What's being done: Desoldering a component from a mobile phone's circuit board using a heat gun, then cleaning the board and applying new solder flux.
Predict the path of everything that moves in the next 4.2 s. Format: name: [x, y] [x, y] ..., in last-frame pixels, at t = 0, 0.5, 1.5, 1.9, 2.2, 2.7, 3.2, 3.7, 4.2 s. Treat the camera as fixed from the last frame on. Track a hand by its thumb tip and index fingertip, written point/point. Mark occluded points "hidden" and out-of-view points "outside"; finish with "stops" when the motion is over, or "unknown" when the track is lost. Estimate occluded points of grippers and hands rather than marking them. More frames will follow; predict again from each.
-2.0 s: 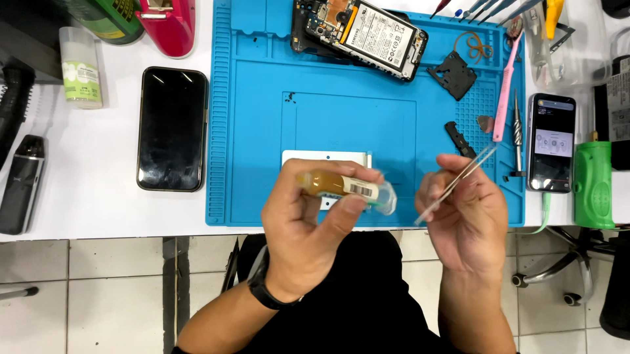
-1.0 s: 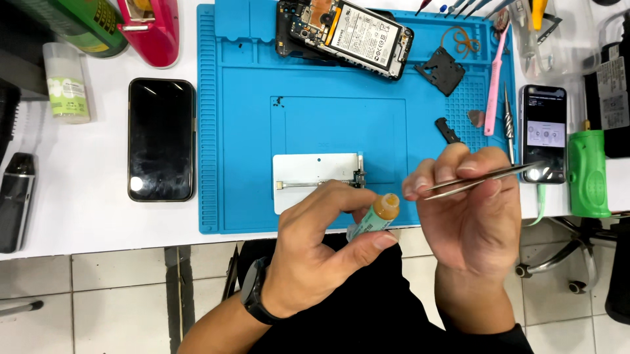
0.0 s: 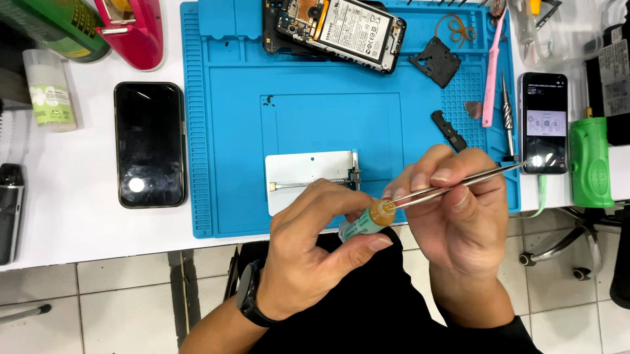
flux syringe with green label: [368, 221] [366, 219] [216, 89] [228, 91] stops
metal tweezers: [457, 185] [458, 184] [442, 164] [424, 219] [412, 221] [403, 222] [403, 222] [403, 222] [418, 211]
left hand: [385, 239]/[373, 209] [384, 237]/[371, 207] [238, 103]/[198, 74] [330, 186]/[323, 172] [329, 185]/[323, 179] [326, 186]/[321, 181] stops
right hand: [456, 194]/[441, 183] [452, 194]/[438, 186] [461, 172]/[442, 158] [410, 211]/[401, 198] [401, 217]/[396, 206] [393, 223]/[394, 214] [393, 222]/[395, 215] [392, 224]/[394, 216] [410, 216]/[410, 206]

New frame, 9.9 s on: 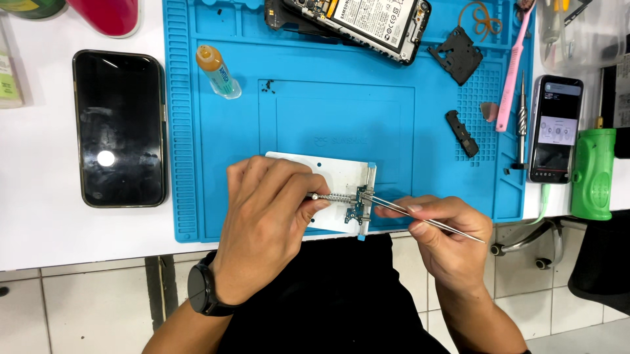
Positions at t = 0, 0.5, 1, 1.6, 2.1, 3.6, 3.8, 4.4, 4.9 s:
flux syringe with green label: [218, 72] [218, 72] [218, 72] [218, 72] [218, 72] [218, 72] [218, 72] [259, 101] [392, 201]
metal tweezers: [424, 218] [422, 219] [423, 219] [422, 219] [422, 220] [438, 212] [449, 204] [397, 227] [403, 263]
left hand: [327, 196]/[323, 193] [326, 195]/[323, 193] [326, 195]/[323, 191] [327, 195]/[323, 192] [326, 194]/[323, 191] [328, 190]/[323, 185] [330, 194]/[318, 178] [273, 114]/[268, 91] [441, 261]/[424, 199]
right hand: [413, 229]/[416, 214] [412, 229]/[414, 214] [413, 229]/[414, 213] [412, 229]/[414, 212] [413, 231]/[415, 211] [433, 221]/[431, 203] [449, 215]/[441, 195] [394, 243]/[385, 256] [393, 266]/[384, 267]

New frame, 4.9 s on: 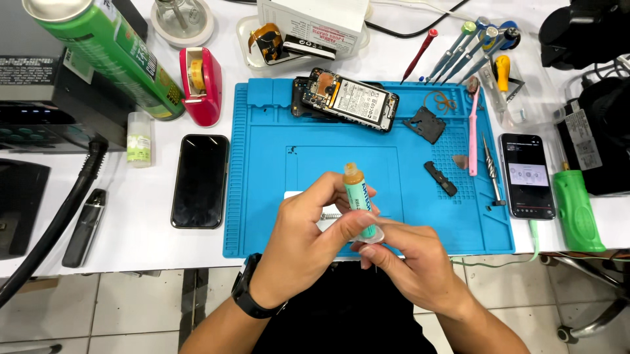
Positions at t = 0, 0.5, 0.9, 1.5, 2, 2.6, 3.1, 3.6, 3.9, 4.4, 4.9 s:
flux syringe with green label: [360, 204] [363, 210] [366, 216] [378, 228] [379, 228] [365, 219] [262, 144] [272, 143] stops
metal tweezers: [375, 251] [370, 254] [490, 227] [472, 201] [471, 201] [472, 198] [453, 201] [431, 215] [423, 228] [420, 238] [420, 238]
left hand: [369, 214]/[366, 190] [370, 219]/[367, 207] [380, 232]/[372, 202] [393, 246]/[387, 220] [392, 245]/[388, 219] [379, 234]/[372, 210] [277, 148]/[262, 143] [322, 222]/[313, 199] [329, 216]/[329, 212] [335, 222]/[333, 222] [335, 224]/[332, 225]
right hand: [365, 248]/[366, 259] [361, 253]/[358, 260] [503, 233]/[479, 224] [488, 204]/[466, 198] [483, 203]/[463, 200] [484, 201]/[466, 197] [457, 202]/[453, 200] [430, 220]/[427, 214] [421, 235]/[419, 225] [420, 247]/[418, 233] [419, 247]/[416, 233]

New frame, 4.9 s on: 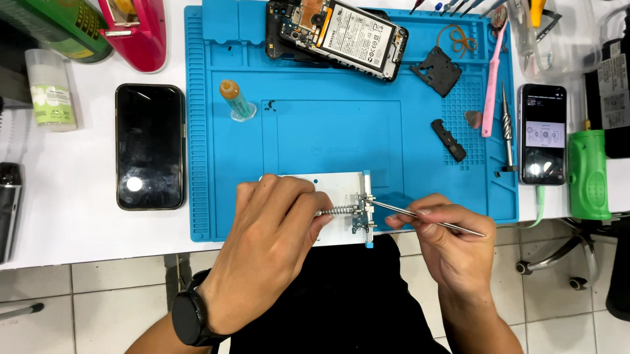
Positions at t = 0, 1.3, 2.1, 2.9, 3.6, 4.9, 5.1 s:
right hand: [424, 229]/[423, 213] [424, 233]/[420, 217] [424, 231]/[421, 216] [442, 230]/[432, 208] [427, 224]/[423, 206] stops

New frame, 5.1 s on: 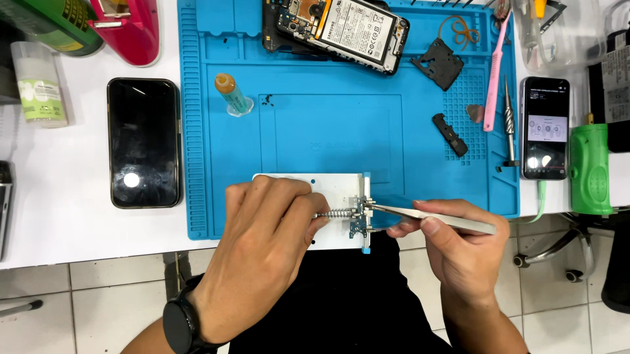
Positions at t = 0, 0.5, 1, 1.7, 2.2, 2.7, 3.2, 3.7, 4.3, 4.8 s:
metal tweezers: [433, 217] [429, 218] [433, 220] [437, 226] [439, 228] stops
right hand: [427, 222]/[421, 204] [422, 224]/[417, 205] [430, 228]/[426, 209] [437, 235]/[432, 217] [439, 238]/[435, 220] [435, 239]/[433, 222] stops

